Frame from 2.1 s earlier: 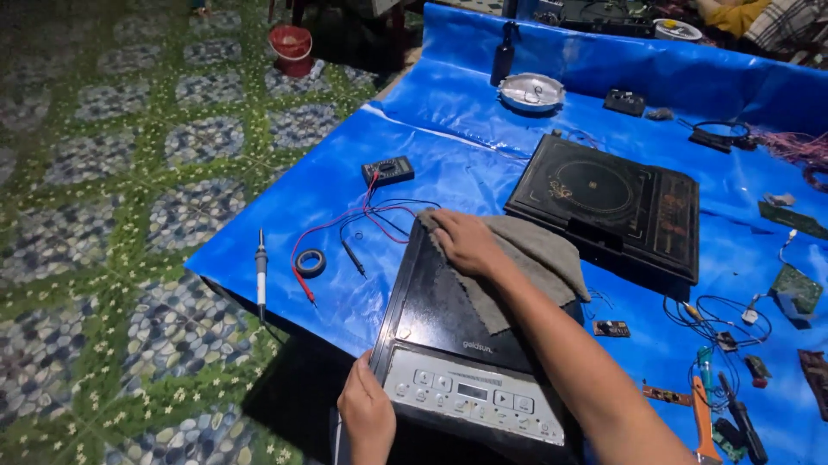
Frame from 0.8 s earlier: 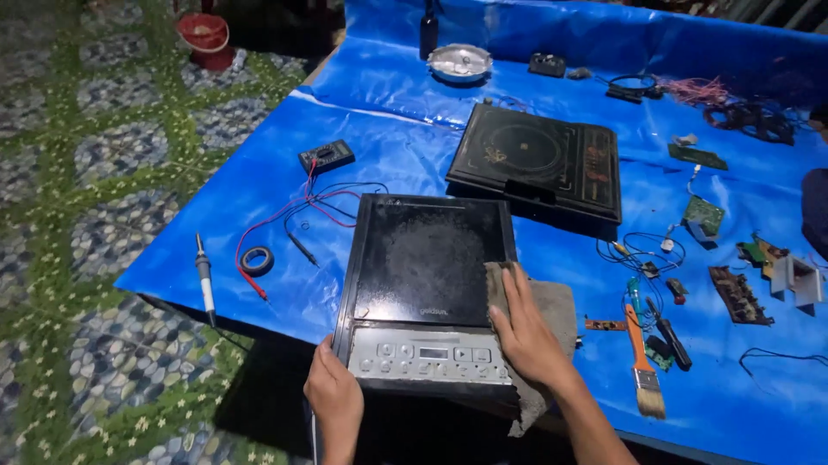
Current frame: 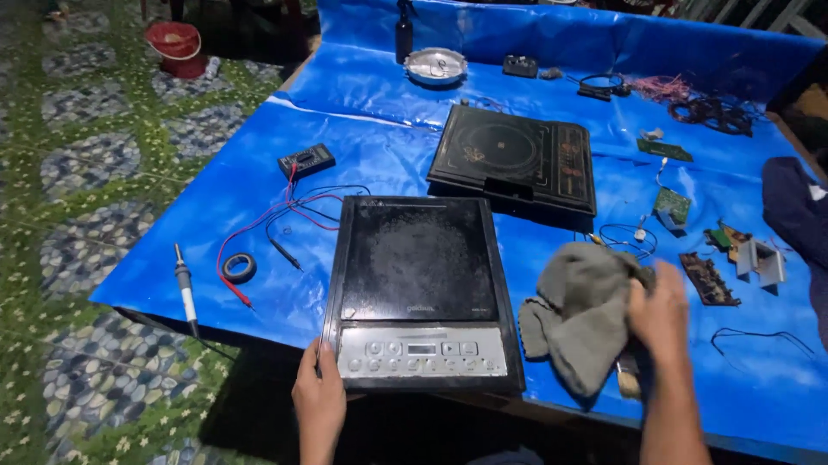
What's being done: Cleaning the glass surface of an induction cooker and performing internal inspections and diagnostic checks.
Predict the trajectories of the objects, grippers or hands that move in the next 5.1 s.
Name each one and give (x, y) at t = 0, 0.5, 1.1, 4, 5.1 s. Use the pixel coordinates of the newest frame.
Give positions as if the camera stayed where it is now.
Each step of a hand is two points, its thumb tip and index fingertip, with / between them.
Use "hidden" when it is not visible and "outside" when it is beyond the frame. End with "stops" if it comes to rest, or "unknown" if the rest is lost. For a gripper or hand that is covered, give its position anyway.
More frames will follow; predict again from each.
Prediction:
black induction cooker with silver control panel: (419, 292) (421, 287) (431, 287) (674, 284) (536, 156)
black induction cooker with gold pattern: (515, 158) (515, 158) (515, 158) (416, 231) (380, 260)
grey cleaning cloth: (582, 310) (585, 282) stops
left hand: (326, 348)/(322, 341) (336, 344)/(321, 337) (331, 355)/(326, 349) (416, 285)/(411, 291) (385, 329)/(379, 330)
right hand: (634, 287)/(654, 263) (511, 333)/(508, 321) (499, 324)/(502, 314) (729, 358)/(707, 356) (551, 178)/(543, 176)

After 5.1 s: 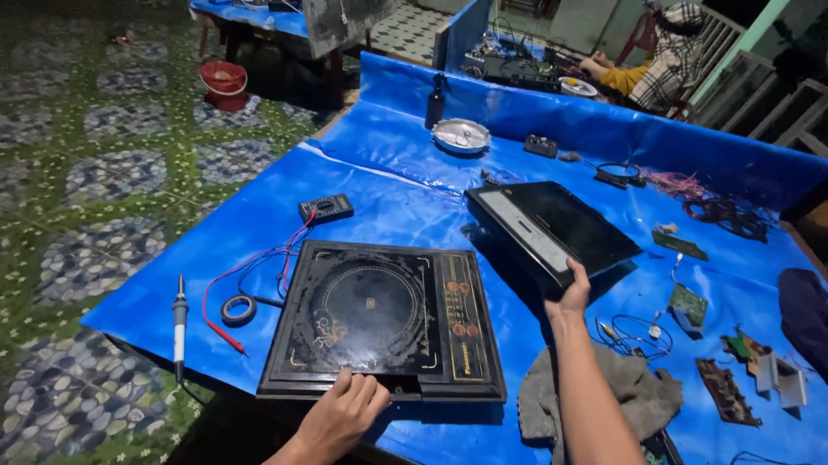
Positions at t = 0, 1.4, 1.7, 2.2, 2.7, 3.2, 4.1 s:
black induction cooker with silver control panel: (554, 232) (525, 213) stops
black induction cooker with gold pattern: (383, 316) (382, 322) (384, 324) (385, 326) (385, 319) (383, 321) (410, 345)
left hand: (377, 394)/(371, 393) (330, 387)/(332, 363) (234, 328)/(252, 328) (267, 325)/(270, 331) (267, 321)/(271, 328) (275, 328)/(274, 333) (326, 414)/(302, 393)
right hand: (567, 256)/(559, 252) (471, 289)/(479, 283) (475, 317)/(484, 304) (459, 320)/(474, 298) (455, 318)/(481, 294) (454, 318)/(473, 293) (582, 397)/(583, 381)

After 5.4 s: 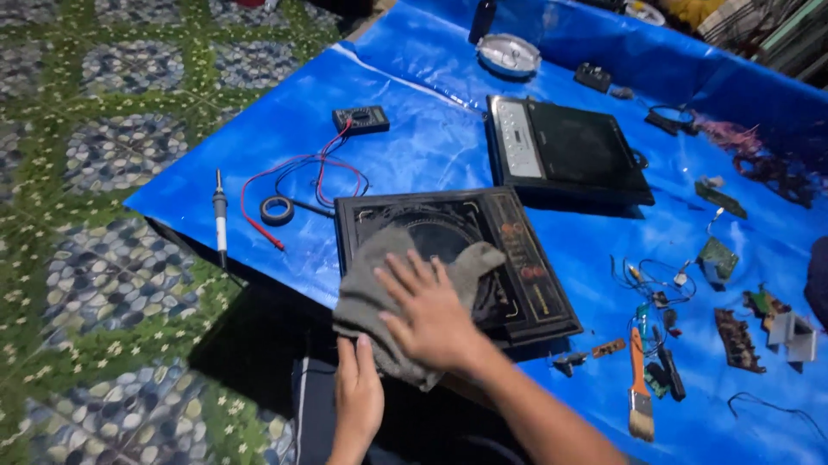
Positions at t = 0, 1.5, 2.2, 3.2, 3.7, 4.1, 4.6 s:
black induction cooker with gold pattern: (450, 271) (458, 279) (461, 279) (466, 281) (462, 281) stops
grey cleaning cloth: (404, 300) (443, 216) (504, 209) (523, 209) (551, 289) (545, 281) (562, 316)
left hand: (363, 340)/(361, 326) (366, 325)/(349, 307) stops
right hand: (389, 309)/(383, 264) (427, 210)/(423, 188) (484, 196)/(492, 192) (526, 198)/(535, 198) (561, 278)/(565, 284) (541, 259)/(550, 234) (548, 315)/(566, 282)

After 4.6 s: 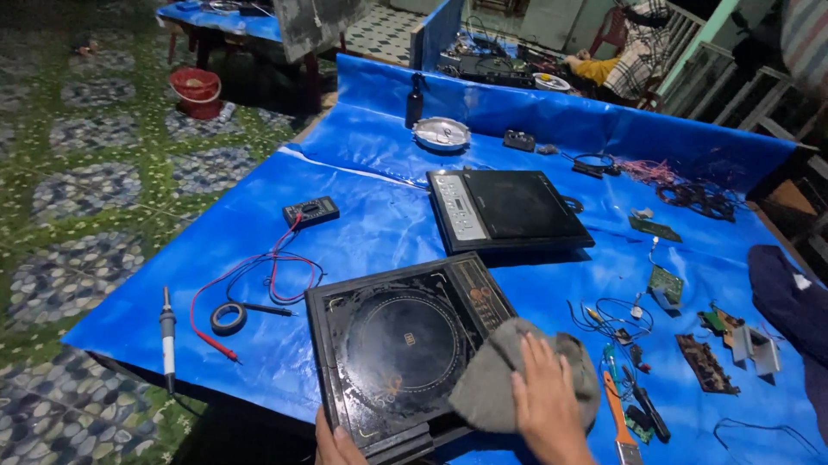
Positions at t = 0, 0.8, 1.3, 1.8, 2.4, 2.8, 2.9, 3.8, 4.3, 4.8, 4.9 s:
grey cleaning cloth: (520, 377) (413, 418) (421, 425) (437, 416) (490, 423) (510, 400) (512, 405) (526, 415) (522, 396) (509, 375) (493, 351)
left hand: (337, 428)/(321, 409) (332, 421)/(321, 401) (332, 381)/(312, 357) (370, 353)/(363, 331) (368, 349)/(366, 334) (368, 348)/(365, 335) (367, 349)/(365, 334) (371, 351)/(367, 333) stops
right hand: (513, 376)/(523, 337) outside/(351, 446) outside/(361, 440) (417, 459)/(413, 417) (521, 421)/(515, 399) (484, 419)/(493, 379) (491, 420)/(498, 378) (537, 388)/(550, 352) (510, 405)/(524, 362) (477, 313)/(484, 285) (450, 304)/(457, 275)

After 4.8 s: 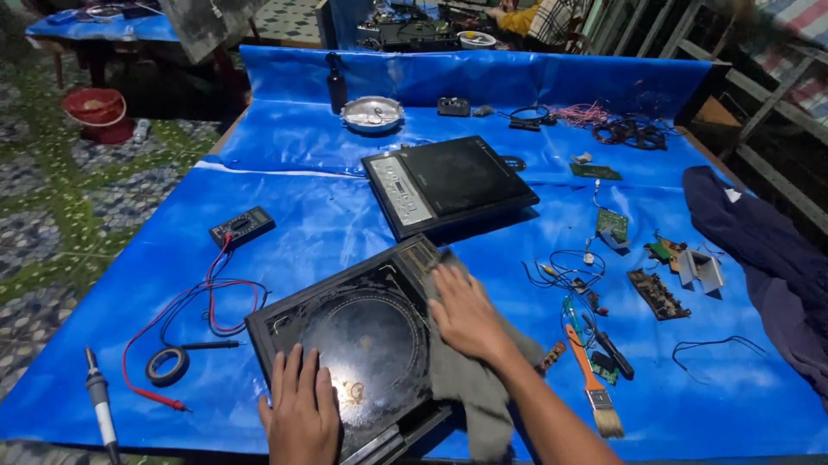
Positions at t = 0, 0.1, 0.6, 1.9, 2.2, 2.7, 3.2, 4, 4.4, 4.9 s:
grey cleaning cloth: (472, 355) (453, 335) (359, 346) (390, 370) (414, 373) (418, 343) (378, 361) (372, 356) (406, 342) (374, 378)
left hand: (325, 369)/(318, 349) (325, 370)/(318, 350) (298, 379)/(279, 351) (345, 390)/(323, 355) (368, 395)/(333, 355) (420, 368)/(379, 333) (328, 403)/(285, 378) (317, 419)/(271, 400) (322, 418)/(272, 398) (316, 424)/(292, 404)
right hand: (429, 300)/(433, 269) (400, 297)/(403, 265) (296, 319)/(298, 284) (356, 356)/(352, 306) (360, 374)/(365, 322) (389, 345)/(387, 302) (339, 363)/(329, 315) (333, 371)/(326, 320) (369, 359)/(371, 311) (327, 417)/(319, 365)

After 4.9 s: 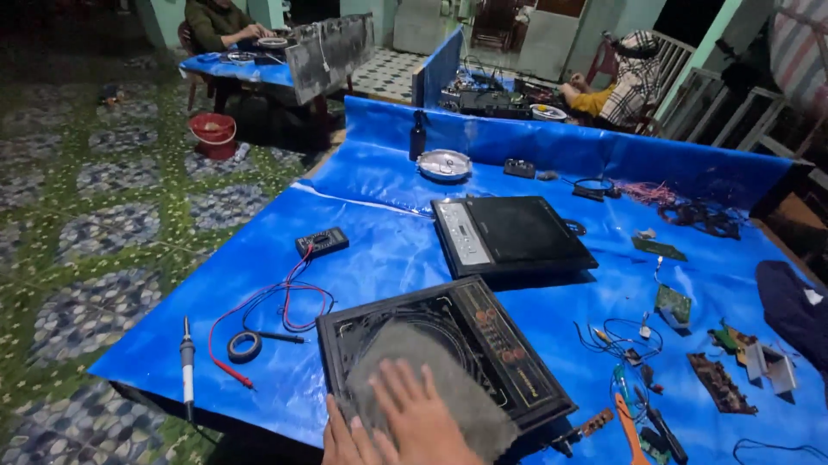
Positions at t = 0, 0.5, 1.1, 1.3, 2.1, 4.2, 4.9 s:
grey cleaning cloth: (424, 394) (436, 401) (394, 373) (394, 376) (420, 327) (412, 449) (360, 385)
left hand: (366, 425)/(346, 402) (352, 419)/(332, 394) (353, 415)/(346, 416) (348, 410)/(336, 401) (348, 416)/(326, 403) (370, 437)/(335, 399) unknown
right hand: (377, 420)/(378, 370) (395, 428)/(390, 374) (347, 398)/(352, 346) (341, 402)/(345, 350) (405, 299)/(408, 288) outside/(364, 463) (312, 368)/(310, 336)

